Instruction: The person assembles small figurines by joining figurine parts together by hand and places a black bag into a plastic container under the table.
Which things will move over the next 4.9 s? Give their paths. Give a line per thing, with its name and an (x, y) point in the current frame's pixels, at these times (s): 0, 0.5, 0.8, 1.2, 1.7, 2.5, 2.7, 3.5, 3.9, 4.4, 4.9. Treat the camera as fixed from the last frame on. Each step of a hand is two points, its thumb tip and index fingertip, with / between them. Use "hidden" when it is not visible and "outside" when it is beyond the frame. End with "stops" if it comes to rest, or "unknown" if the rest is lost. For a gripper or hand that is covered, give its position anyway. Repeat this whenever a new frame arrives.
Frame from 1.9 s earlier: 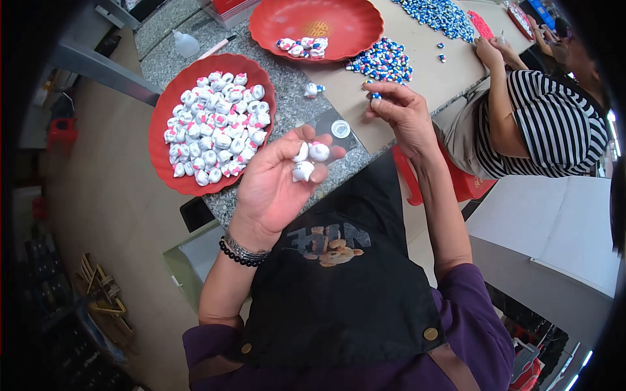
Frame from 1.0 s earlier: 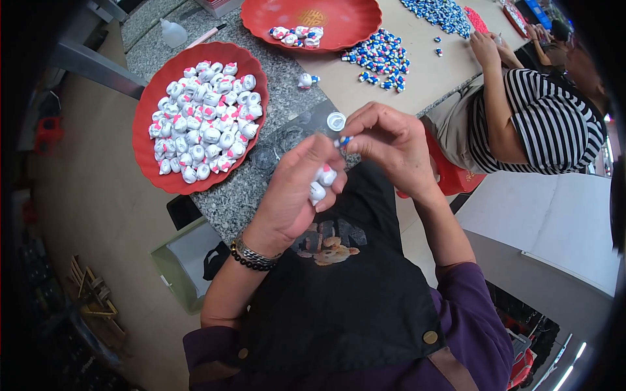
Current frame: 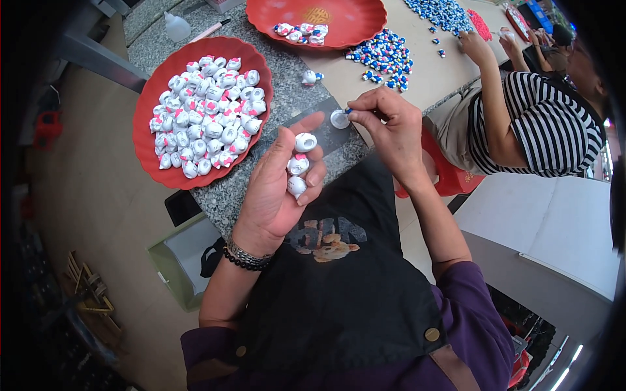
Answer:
blue figurine body: (348, 111) (341, 123) (336, 130) (337, 129) (338, 90) (338, 43) stops
white cat figurine head: (305, 142) (317, 129) (320, 135) (324, 130) (346, 26) (332, 38) stops
white cat figurine head: (298, 164) hidden hidden hidden hidden (312, 141) (319, 147) (311, 144) (301, 150) (303, 143) (311, 143)
white cat figurine head: (296, 186) (311, 177) (312, 180) (298, 147) (281, 107) (298, 187) (312, 195) (307, 192) (295, 200) (295, 191) hidden
blue figurine body: hidden hidden hidden hidden hidden (353, 98) (339, 141) (345, 127) (339, 131) (332, 136) (325, 141)
left hand: (280, 127)/(317, 118) (310, 132)/(319, 115) (316, 139)/(319, 120) (328, 132)/(323, 117) (297, 55)/(294, 47) (302, 133)/(322, 126) (328, 140)/(335, 140) (323, 144)/(328, 135) (307, 151)/(316, 136) (301, 143)/(312, 132) (314, 147)/(320, 135)
right hand: (354, 112)/(355, 106) (343, 124)/(348, 116) (336, 132)/(341, 126) (334, 127)/(339, 123) (350, 24)/(355, 22) (351, 106)/(357, 93) (339, 152)/(352, 132) (350, 137)/(350, 124) (357, 119)/(351, 118) (353, 115)/(349, 110) (330, 142)/(330, 133)

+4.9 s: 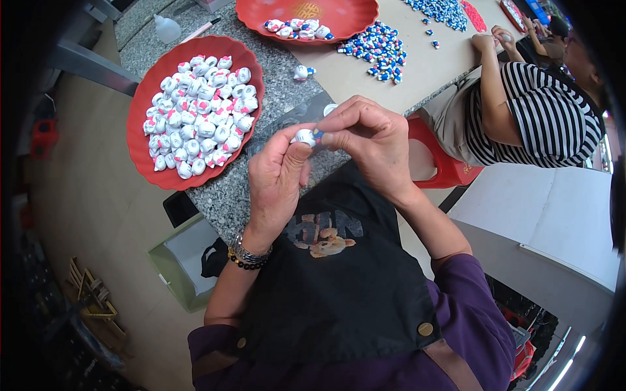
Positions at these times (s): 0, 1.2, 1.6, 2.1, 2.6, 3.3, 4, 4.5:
white cat figurine head: (304, 138) hidden (277, 14) stops
white cat figurine head: hidden hidden (244, 111) (328, 154) (312, 149) (306, 150) (299, 156) (302, 144)
blue figurine body: (318, 135) hidden (287, 15) stops
blue figurine body: hidden (369, 72) (365, 69) (357, 115) (363, 112) (360, 101) (336, 111) hidden
left hand: (306, 141)/(313, 130) (295, 25)/(271, 23) (255, 54)/(274, 54) (332, 154)/(336, 134) (311, 154)/(318, 128) (287, 144)/(311, 135) (279, 148)/(305, 140) (291, 143)/(305, 131)
right hand: (323, 136)/(322, 127) (376, 76)/(375, 73) (369, 70)/(368, 68) (361, 116)/(352, 100) (366, 115)/(357, 101) (361, 103)/(355, 95) (347, 110)/(340, 103) (348, 113)/(341, 106)

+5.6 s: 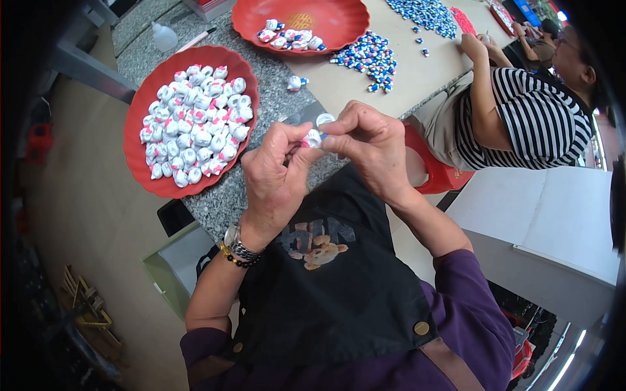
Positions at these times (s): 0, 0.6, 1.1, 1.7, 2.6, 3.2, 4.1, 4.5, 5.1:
white cat figurine head: (311, 140) (281, 34) hidden hidden hidden hidden hidden hidden hidden
blue figurine body: hidden hidden (362, 96) (362, 102) (352, 112) (353, 111) hidden hidden (340, 111)
white cat figurine head: hidden hidden hidden hidden hidden (199, 105) (214, 128) (267, 134) (292, 141)
white cat figurine head: hidden hidden hidden hidden hidden hidden (226, 147) (270, 162) (293, 161)
white cat figurine head: hidden hidden hidden hidden hidden hidden (222, 166) (270, 180) (295, 182)
handful of white cat figurine heads: hidden hidden hidden hidden hidden (186, 128) (214, 178) (259, 192) (283, 195)
left hand: (317, 144)/(309, 130) (288, 34)/(276, 28) (246, 78)/(234, 63) (250, 158)/(228, 136) (188, 95)/(194, 112) (163, 100)/(188, 78) (185, 124)/(218, 118) (235, 131)/(269, 115) (281, 135)/(301, 122)
right hand: (322, 139)/(322, 128) (376, 92)/(373, 88) (366, 93)/(353, 87) (364, 103)/(359, 96) (356, 107)/(349, 103) (354, 115)/(352, 106) (338, 132)/(333, 123) (343, 131)/(332, 121) (343, 113)/(339, 108)

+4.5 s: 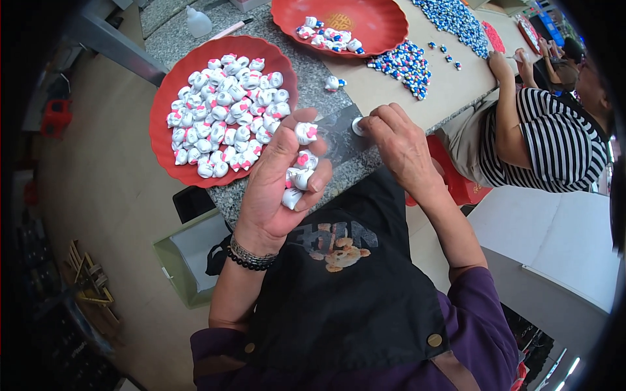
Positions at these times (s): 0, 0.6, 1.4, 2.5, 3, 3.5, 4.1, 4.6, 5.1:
blue figurine body: hidden (375, 117) (359, 143) hidden hidden hidden hidden hidden hidden
white cat figurine head: (306, 132) (330, 142) (342, 144) (329, 34) hidden hidden hidden hidden hidden
white cat figurine head: (306, 160) (333, 162) hidden hidden (260, 50) (255, 111) (315, 128) (326, 130) (325, 141)
blue figurine body: hidden hidden hidden hidden hidden hidden (330, 105) (337, 120) (337, 136)
white cat figurine head: (304, 179) (329, 183) hidden hidden (248, 98) hidden hidden hidden hidden
handful of white cat figurine heads: (292, 190) (315, 195) (337, 178) hidden (240, 120) (250, 167) (306, 170) (300, 155) (298, 160)
left hand: (274, 125)/(309, 113) (321, 134)/(338, 124) (344, 147)/(346, 137) (332, 32)/(317, 30) (245, 47)/(266, 51) (242, 110)/(266, 103) (314, 132)/(314, 116) (324, 135)/(322, 122) (328, 145)/(316, 125)
right hand: (376, 137)/(367, 126) (378, 119)/(374, 114) (362, 145)/(361, 134) (371, 72)/(381, 61) (316, 74)/(315, 71) (306, 75)/(307, 73) (339, 100)/(325, 85) (349, 114)/(335, 104) (351, 124)/(337, 118)

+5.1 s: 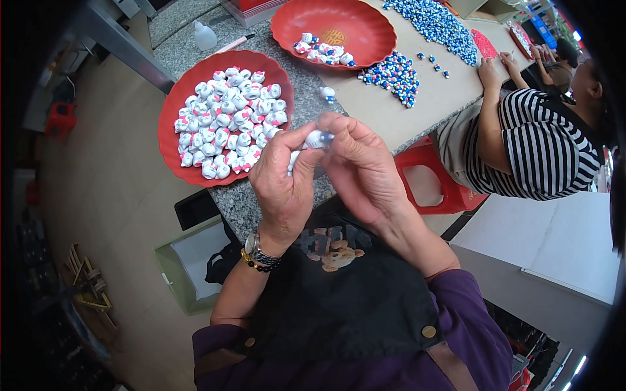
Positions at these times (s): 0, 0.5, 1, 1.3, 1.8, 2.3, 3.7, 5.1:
white cat figurine head: (315, 140) (321, 153) (324, 127) (325, 118) (353, 63) (365, 56) stops
blue figurine body: (328, 139) (335, 152) (338, 125) hidden hidden hidden hidden hidden
white cat figurine head: hidden hidden hidden hidden hidden (306, 161) (311, 170) (340, 147)
handful of white cat figurine heads: (293, 161) (296, 155) (299, 148) (307, 162) (313, 139) (299, 196) (301, 205) (319, 160)
left hand: (321, 148)/(309, 130) (330, 159)/(315, 138) (330, 133)/(320, 114) (317, 112)/(320, 117) (324, 92)/(329, 92) (287, 144)/(316, 149) (301, 165)/(311, 159) (344, 150)/(334, 137)
right hand: (339, 127)/(327, 122) (347, 146)/(337, 150) (347, 128)/(333, 102) (326, 139)/(328, 86) (352, 79)/(360, 47) (370, 51)/(373, 43) (364, 137)/(361, 130) (353, 146)/(353, 140)

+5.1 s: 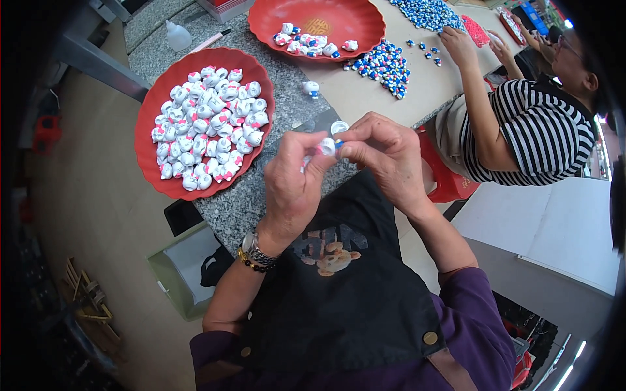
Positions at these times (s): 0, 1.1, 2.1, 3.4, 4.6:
white cat figurine head: (327, 147) (316, 32) stops
blue figurine body: (338, 146) hidden (322, 32) stops
handful of white cat figurine heads: (305, 163) hidden (288, 180) (291, 207) (318, 145)
blue figurine body: hidden hidden (361, 100) (357, 124) (353, 116)
left hand: (332, 151)/(320, 137) (318, 29)/(311, 21) (276, 129)/(320, 134) (289, 169)/(312, 166) (309, 145)/(319, 139)
right hand: (341, 146)/(341, 139) (384, 99)/(385, 87) (365, 89)/(357, 90) (358, 129)/(359, 116) (355, 119)/(353, 110)

